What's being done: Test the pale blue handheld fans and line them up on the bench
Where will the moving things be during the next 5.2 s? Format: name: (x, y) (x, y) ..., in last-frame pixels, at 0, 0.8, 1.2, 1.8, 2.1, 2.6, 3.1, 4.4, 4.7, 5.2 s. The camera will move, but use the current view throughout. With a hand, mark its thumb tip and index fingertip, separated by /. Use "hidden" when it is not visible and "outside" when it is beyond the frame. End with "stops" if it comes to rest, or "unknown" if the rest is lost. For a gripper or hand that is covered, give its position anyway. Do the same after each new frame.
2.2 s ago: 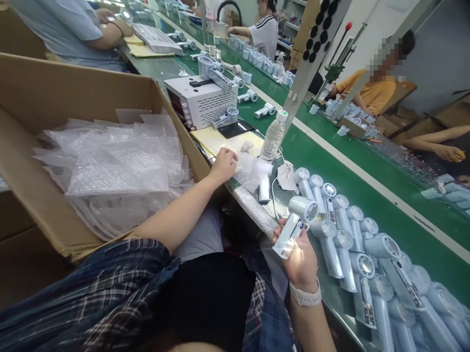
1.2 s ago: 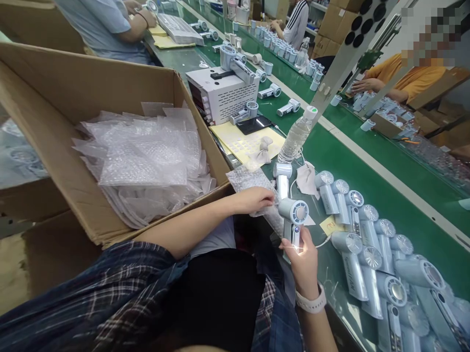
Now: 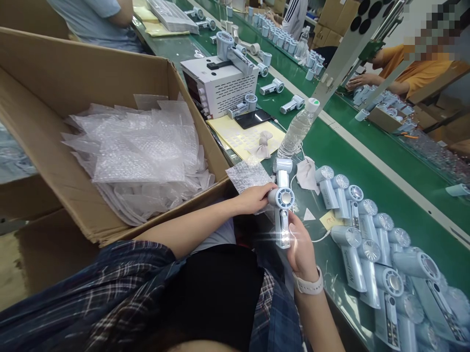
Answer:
pale blue handheld fan: (283, 212) (282, 214) (291, 212) (276, 205) (280, 207) (259, 223) outside hidden hidden hidden
clear bubble wrap bag: (248, 178) (248, 178) (248, 179) (254, 177) (273, 175) (181, 177) outside hidden hidden hidden
pale blue handheld fan: (350, 254) (350, 254) (350, 254) (350, 254) (350, 254) (350, 254) hidden (351, 248) (346, 247) (343, 246)
clear bubble wrap bag: hidden hidden hidden hidden hidden hidden hidden hidden (203, 161) (235, 166)
left hand: (266, 200)/(277, 192) (266, 202)/(277, 194) (268, 201)/(276, 197) (280, 215)/(291, 216) (274, 203)/(290, 199) (239, 211)/(244, 188) outside unknown
right hand: (286, 220)/(283, 210) (288, 222)/(285, 211) (287, 229)/(292, 216) (277, 221)/(276, 212) (279, 223)/(279, 217) (246, 245)/(264, 200) (50, 337)/outside (350, 261)/(352, 256) (335, 253)/(340, 256) (336, 254)/(337, 257)

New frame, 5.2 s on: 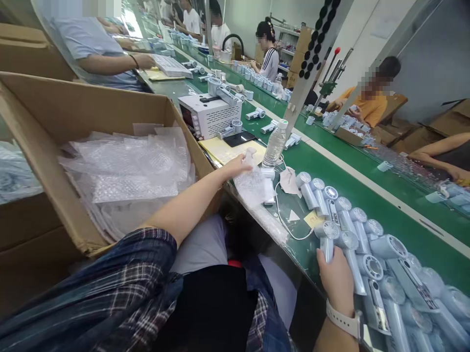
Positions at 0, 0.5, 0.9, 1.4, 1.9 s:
pale blue handheld fan: (327, 240) (318, 233) (260, 201) (269, 202) (251, 217)
clear bubble wrap bag: (223, 173) (241, 177) (234, 182) (263, 171) (200, 188)
right hand: (322, 248)/(324, 252) (310, 241)/(313, 241) (263, 215)/(266, 207) (264, 212)/(269, 212) (251, 220)/(250, 214)

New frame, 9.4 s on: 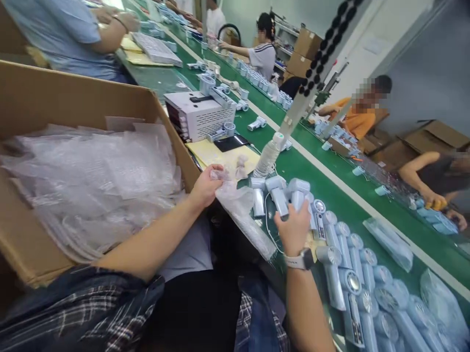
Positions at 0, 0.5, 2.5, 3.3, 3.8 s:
pale blue handheld fan: (278, 194) (262, 199) stops
pale blue handheld fan: (297, 193) (276, 201) hidden hidden hidden
clear bubble wrap bag: (234, 196) (235, 200) hidden (263, 167) (275, 168)
pale blue handheld fan: hidden (296, 202) (275, 210) (273, 217) (279, 197)
left hand: (226, 183)/(222, 170) (241, 199)/(240, 197) unknown
right hand: (281, 212)/(288, 206) (261, 219)/(271, 211) (271, 229)/(277, 219) (280, 211)/(277, 224) (288, 206)/(282, 219)

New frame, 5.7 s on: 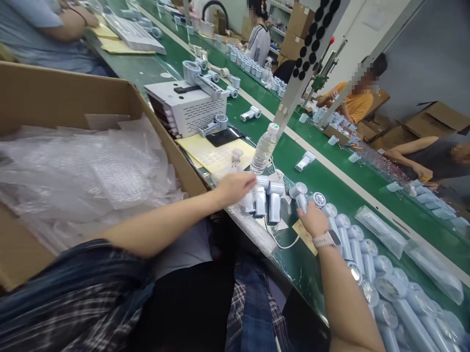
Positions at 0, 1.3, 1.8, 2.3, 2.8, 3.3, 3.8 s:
pale blue handheld fan: (300, 196) (248, 225) hidden hidden hidden hidden hidden
clear bubble wrap bag: (234, 186) (239, 231) hidden hidden hidden hidden hidden
pale blue handheld fan: (319, 202) (319, 202) (319, 202) (319, 202) (308, 203) (263, 194) (272, 201)
clear bubble wrap bag: hidden hidden hidden (123, 140) (232, 179) (235, 177) (262, 164)
left hand: (254, 183)/(251, 187) (270, 196)/(284, 185) unknown
right hand: (300, 210)/(307, 208) (260, 229)/(271, 234) unknown

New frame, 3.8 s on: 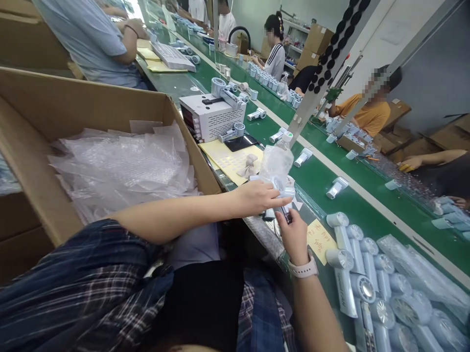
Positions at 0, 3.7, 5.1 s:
pale blue handheld fan: (341, 231) (341, 219) hidden
left hand: (271, 200)/(287, 203) (278, 191)/(275, 190) (279, 185)/(289, 171)
right hand: (274, 210)/(277, 216) (343, 228)/(347, 228) unknown

